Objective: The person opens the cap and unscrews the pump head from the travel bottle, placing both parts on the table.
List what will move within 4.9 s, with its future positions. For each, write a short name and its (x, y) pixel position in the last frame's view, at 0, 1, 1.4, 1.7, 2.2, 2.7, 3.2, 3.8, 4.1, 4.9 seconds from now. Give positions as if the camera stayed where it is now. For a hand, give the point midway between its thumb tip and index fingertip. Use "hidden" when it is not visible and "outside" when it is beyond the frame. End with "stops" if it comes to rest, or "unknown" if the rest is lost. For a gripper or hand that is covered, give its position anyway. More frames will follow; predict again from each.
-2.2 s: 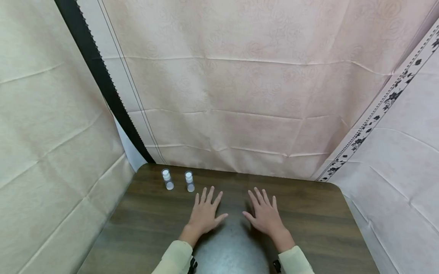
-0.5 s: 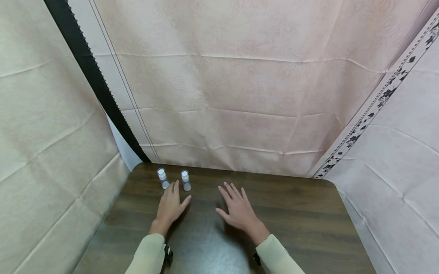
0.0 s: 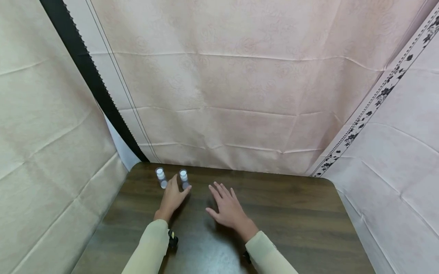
clear travel bottle: (185, 183) (185, 182) (186, 183) (191, 185) (199, 188) (204, 191) (211, 192) (220, 196) (223, 199) (224, 202)
white pump head: (184, 176) (184, 176) (186, 177) (191, 179) (203, 181) (212, 186) (220, 190) (228, 195) (231, 198) (233, 201)
clear plastic cap: (183, 173) (183, 173) (186, 174) (191, 176) (203, 178) (215, 184) (224, 189) (234, 195) (238, 197) (240, 201)
left hand: (182, 180) (186, 181) (187, 182) (192, 185) (201, 186) (207, 190) (211, 192) (216, 195) (218, 199) (222, 201)
right hand: (206, 197) (202, 205) (204, 202) unknown

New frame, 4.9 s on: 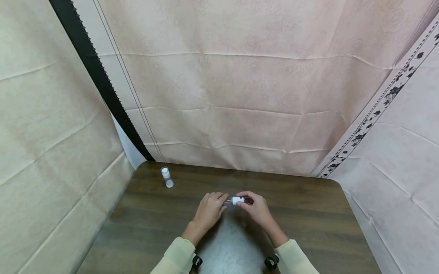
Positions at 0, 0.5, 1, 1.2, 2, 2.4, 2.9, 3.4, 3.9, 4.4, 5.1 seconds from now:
white pump head: (237, 200) (238, 202) (238, 204) (234, 203) (233, 202) (235, 203) (237, 204) (237, 205) (238, 205) (241, 206) (245, 207)
clear plastic cap: (244, 200) (246, 201) (248, 203) (250, 202) (263, 195) stops
left hand: (226, 200) (227, 203) (227, 203) (224, 203) (224, 206) (226, 207) (228, 207) (227, 208) (228, 208) (231, 207) (233, 206)
right hand: (235, 199) (236, 202) (241, 203) (245, 203) (259, 196) (259, 195) (257, 196) (256, 195) (258, 193) (263, 196) (249, 204)

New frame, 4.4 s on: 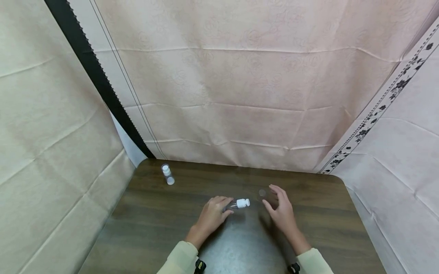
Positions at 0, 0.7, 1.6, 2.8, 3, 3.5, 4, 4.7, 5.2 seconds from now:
clear travel bottle: (232, 205) (235, 205) (241, 210) stops
white pump head: (243, 203) (246, 204) (251, 209) stops
left hand: (232, 205) (235, 204) (239, 208) stops
right hand: (265, 194) (250, 202) (247, 208) stops

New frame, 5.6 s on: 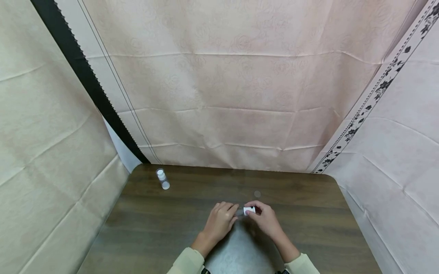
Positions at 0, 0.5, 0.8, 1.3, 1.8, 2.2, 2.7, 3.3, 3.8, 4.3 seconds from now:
clear travel bottle: (239, 212) (239, 211) (240, 210) (241, 206) stops
white pump head: (248, 210) (248, 208) (249, 208) (250, 204) (251, 203) stops
left hand: (237, 211) (237, 210) (237, 208) (239, 204) stops
right hand: (244, 209) (245, 205) (246, 202) (247, 202) stops

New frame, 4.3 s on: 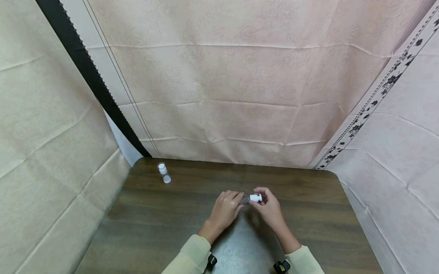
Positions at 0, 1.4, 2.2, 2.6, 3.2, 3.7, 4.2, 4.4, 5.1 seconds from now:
clear travel bottle: (244, 199) (241, 199) (241, 199) (241, 200) (241, 200) (241, 199) (241, 196) (239, 194) (238, 186)
white pump head: (255, 198) (270, 190) (270, 192) (272, 194) stops
left hand: (243, 199) (239, 200) (239, 200) (239, 200) (239, 200) (239, 200) (240, 195) (239, 194) (239, 187)
right hand: (251, 196) (268, 189) (269, 192) (270, 193) (271, 193) (272, 191) (274, 190) (274, 191) (266, 200)

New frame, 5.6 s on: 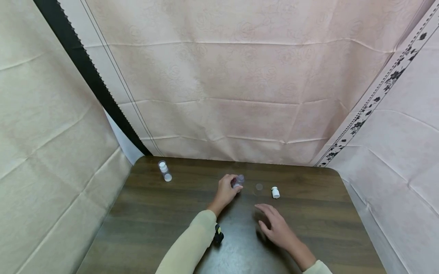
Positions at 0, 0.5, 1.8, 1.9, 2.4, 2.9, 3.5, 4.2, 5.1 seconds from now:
clear travel bottle with white pump: (165, 171) (165, 171) (165, 171) (165, 171) (165, 171) (165, 171) (164, 170) (164, 171) (175, 170)
left hand: (239, 182) (239, 184) (201, 180) (197, 179) (176, 177) (162, 176) (163, 172) (164, 172) (176, 171)
right hand: (256, 213) (251, 220) (241, 199) (239, 198) (229, 193) (217, 193) (205, 198) (200, 199) (213, 187)

